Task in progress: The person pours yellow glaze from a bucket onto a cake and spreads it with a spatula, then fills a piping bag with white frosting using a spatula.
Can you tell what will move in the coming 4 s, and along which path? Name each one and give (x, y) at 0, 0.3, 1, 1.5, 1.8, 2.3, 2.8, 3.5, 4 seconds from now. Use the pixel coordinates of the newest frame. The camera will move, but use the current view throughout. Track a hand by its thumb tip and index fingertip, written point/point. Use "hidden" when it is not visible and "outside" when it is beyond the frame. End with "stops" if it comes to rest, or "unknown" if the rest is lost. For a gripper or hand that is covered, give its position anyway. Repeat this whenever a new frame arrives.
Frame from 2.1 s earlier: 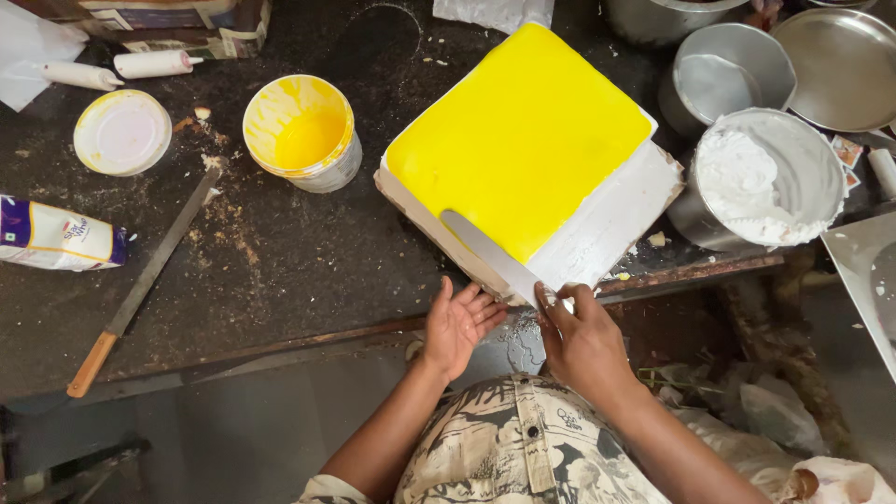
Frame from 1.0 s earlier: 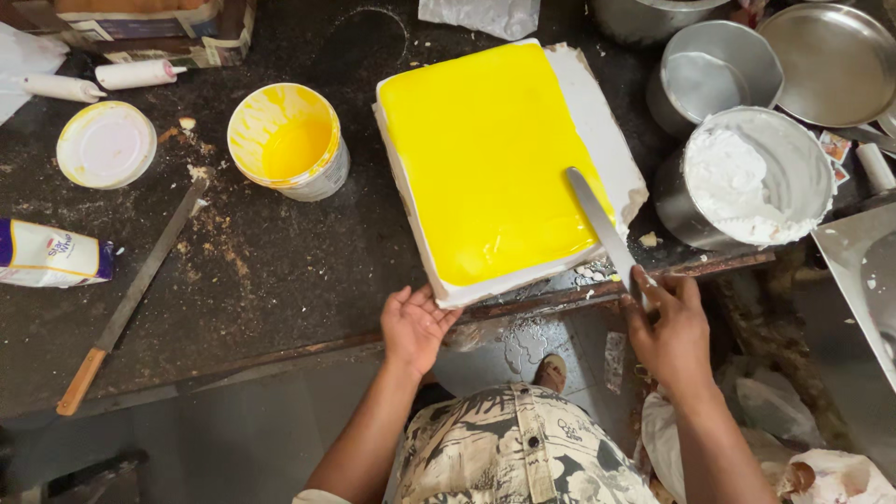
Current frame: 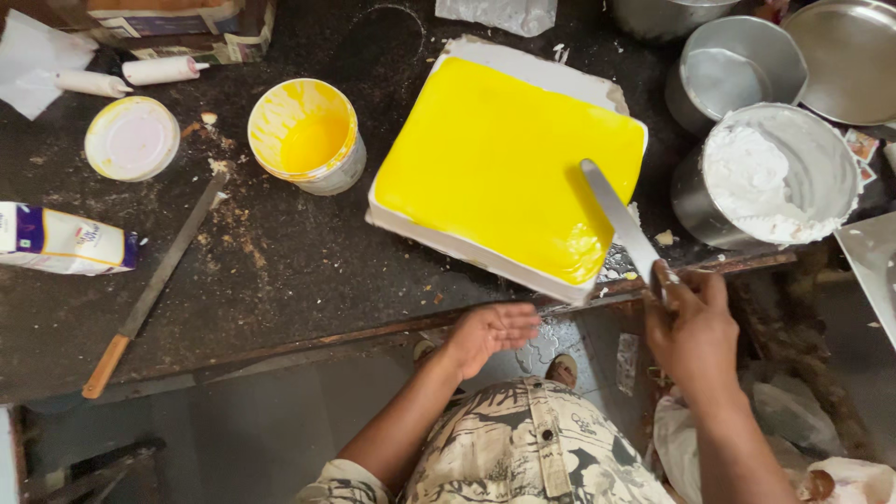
metal icing spatula: (624, 227) (651, 235) (420, 330) (305, 162) (313, 139) (355, 239) (343, 249) (329, 205) (372, 197)
round white bucket lid: (132, 139) (132, 139) (132, 139) (132, 139) (132, 139) (132, 139) (132, 139) (194, 102) (306, 125)
left hand: (510, 313)/(537, 311) (423, 290)/(441, 269) (436, 329)/(447, 318) (286, 183)/(289, 184) (307, 168)/(307, 175) (309, 221)/(303, 215) (171, 186)/(173, 198) (200, 156)/(176, 134) (316, 200)/(325, 161)
right hand: (649, 295)/(660, 265) (666, 298)/(679, 269) (493, 364)/(477, 344) (341, 224)/(340, 201) (336, 189)/(336, 159) (387, 281)/(379, 257) (358, 292)/(354, 279) (320, 263)/(327, 251) (353, 256)/(359, 238)

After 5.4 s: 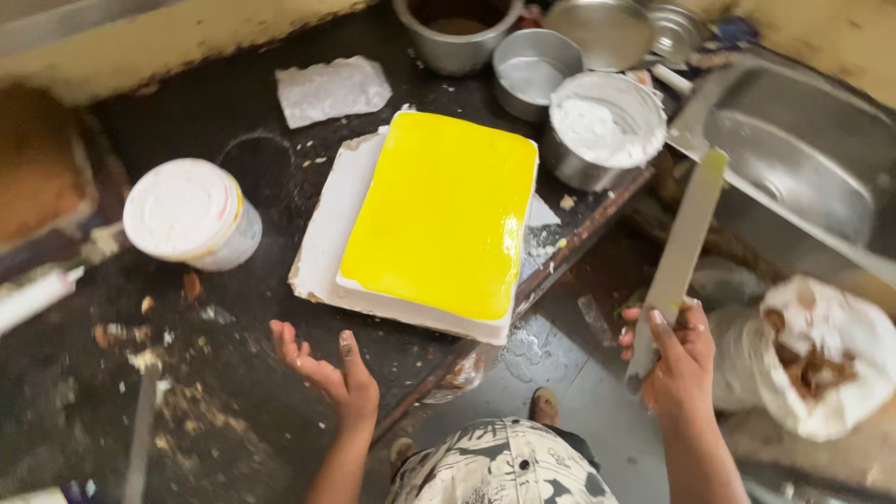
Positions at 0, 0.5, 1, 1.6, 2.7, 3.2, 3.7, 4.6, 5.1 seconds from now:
metal icing spatula: (680, 259) (727, 165) (707, 80) (692, 118) (331, 430) (332, 418) (301, 434) (315, 376) (293, 450)
steel pot of white frosting: (605, 126) (605, 126) (605, 126) (642, 133) outside (234, 412) (234, 398) (230, 404) (234, 406)
left hand: (340, 330)/(284, 324) (503, 360)/(489, 350) (584, 148)/(560, 155) (603, 140)/(599, 135) outside (204, 391)/(206, 379) (223, 372)/(232, 366) (217, 366)/(224, 362) (216, 365)/(221, 363)
right hand: (655, 316)/(659, 300) (730, 206)/(732, 200) (789, 109)/(773, 103) (757, 101)/(733, 108) (403, 419)/(378, 416) (346, 409)/(344, 396) (310, 454)/(311, 441) (354, 384)/(346, 379) (307, 458)/(292, 441)

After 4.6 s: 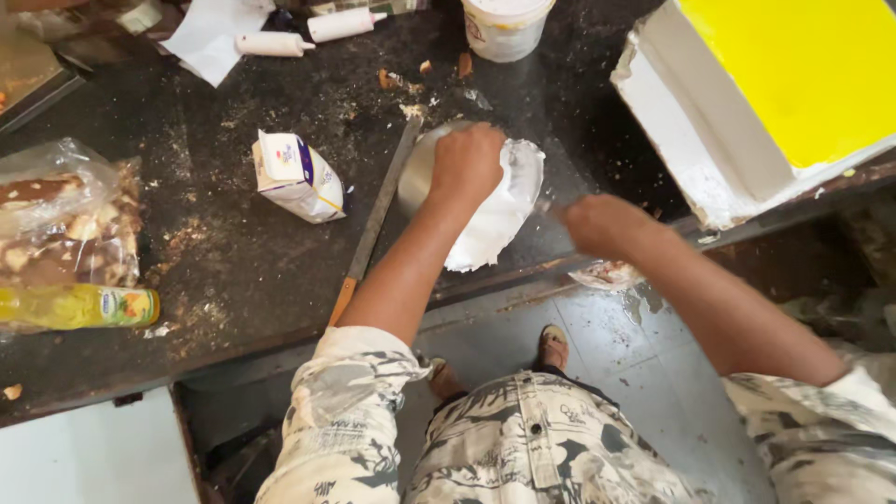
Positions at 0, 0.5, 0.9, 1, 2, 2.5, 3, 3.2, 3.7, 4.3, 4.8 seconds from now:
metal icing spatula: (543, 209) (504, 261) (536, 185) (533, 225) (518, 240) (529, 262) (524, 224) (534, 221) (518, 274) (538, 232) (509, 268)
right hand: (581, 228)/(567, 224) (518, 271)/(501, 255) (568, 221)/(569, 221) (555, 248)/(561, 259) (548, 252)/(544, 243) (553, 276)/(546, 270) (551, 259)/(541, 246) (575, 240)/(576, 242) (542, 285)/(526, 277) (576, 248)/(577, 247) (541, 284)/(537, 286)

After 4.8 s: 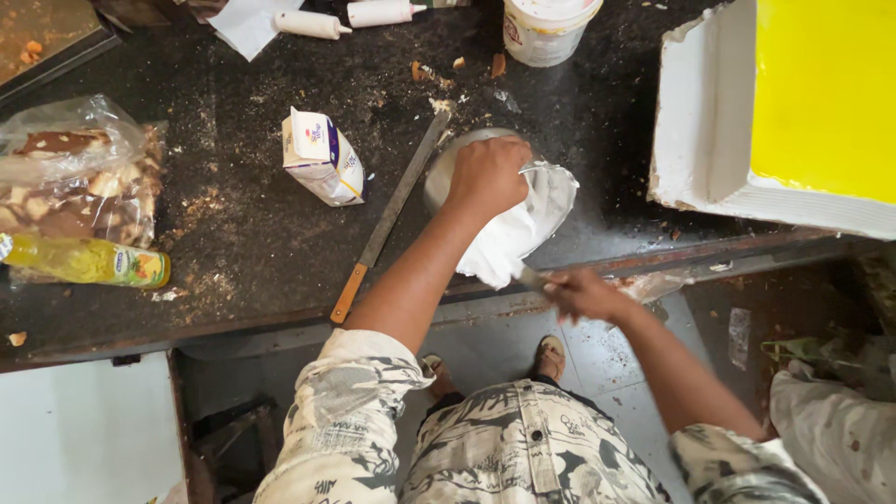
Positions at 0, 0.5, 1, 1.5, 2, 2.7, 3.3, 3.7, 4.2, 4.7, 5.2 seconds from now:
metal icing spatula: (521, 272) (536, 247) (547, 252) (558, 245) (552, 245) (569, 297) (508, 177) (499, 186) (542, 170) stops
steel pot of white frosting: (503, 204) (502, 201) (503, 194) (506, 197) (505, 198) (492, 185) (500, 200) stops
dark grey cloth: hidden hidden hidden hidden hidden hidden outside outside outside (19, 231) (204, 346)
left hand: (515, 172)/(518, 170) (514, 167)/(517, 165) (517, 164)/(521, 164) (508, 158)/(514, 155) (523, 174)/(527, 171) (428, 158)/(423, 163) (412, 221)/(407, 176) (371, 318)/(327, 301) (70, 311)/(17, 323) outside (138, 336)/(107, 300)
right hand: (551, 291)/(546, 293) (568, 269)/(557, 250) (578, 271)/(569, 264) (592, 287)/(577, 282) (582, 261)/(576, 257) (596, 322)/(575, 308) (533, 197)/(524, 178) (506, 251)/(505, 217) (360, 299)/(354, 289) (346, 287)/(358, 237) (124, 370)/(113, 297)

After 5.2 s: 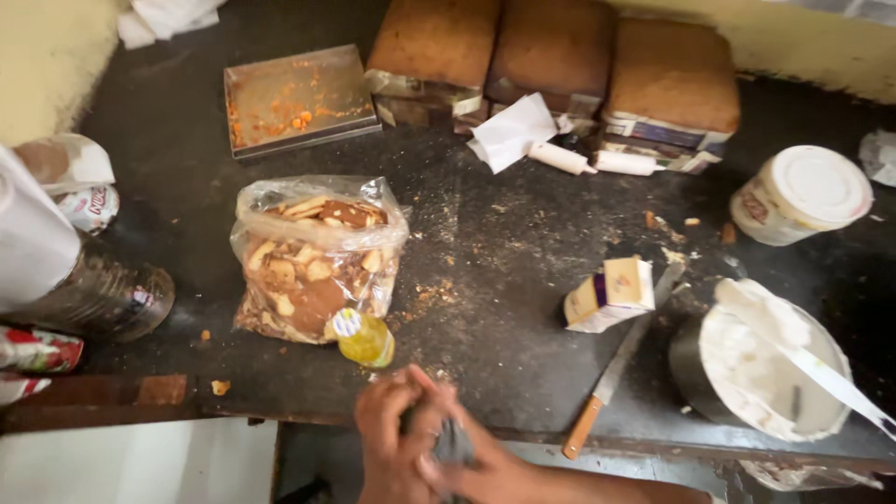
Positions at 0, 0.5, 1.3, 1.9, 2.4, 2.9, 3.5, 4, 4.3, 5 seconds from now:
dark grey cloth: (441, 441) (599, 409) (454, 341) stops
small metal piping nozzle: hidden hidden hidden hidden hidden hidden (867, 375) (808, 472) (711, 466) (561, 367)
left hand: (441, 432)/(426, 390) outside/(580, 484) (655, 381)/(639, 363) (624, 355)/(611, 357) (627, 372)/(620, 370) (613, 379)/(607, 378) (659, 362)/(651, 359) outside/(871, 471) outside/(710, 478) (557, 476)/(546, 452)
right hand: (434, 469)/(430, 387) (725, 416)/(664, 409) (771, 464)/(779, 434) (795, 403)/(780, 385) (715, 341)/(702, 334) (675, 283)/(662, 265) outside (837, 497)/(828, 466) outside/(768, 480) (565, 374)/(558, 365)

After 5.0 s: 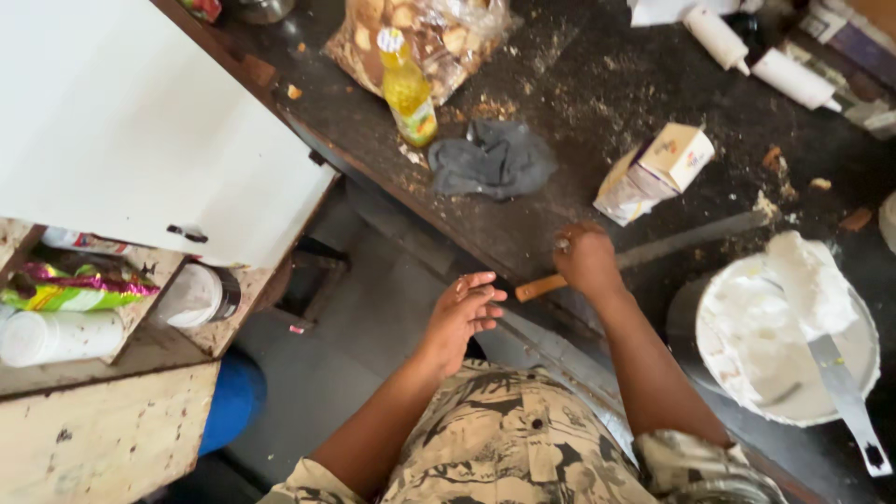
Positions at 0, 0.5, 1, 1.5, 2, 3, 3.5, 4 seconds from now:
dark grey cloth: (490, 160) (474, 172) (473, 159) (467, 127) stops
small metal piping nozzle: (563, 245) (569, 263) (569, 263) hidden hidden hidden hidden hidden
left hand: (488, 292)/(494, 279) (461, 200)/(466, 182) (446, 212)/(478, 204) outside outside outside outside outside
right hand: (560, 244)/(559, 232) (499, 171)/(507, 171) (525, 147)/(538, 154) (509, 108)/(522, 90) (516, 98)/(535, 81) (518, 109)/(538, 87) (507, 107)/(524, 86) (493, 101)/(512, 78)

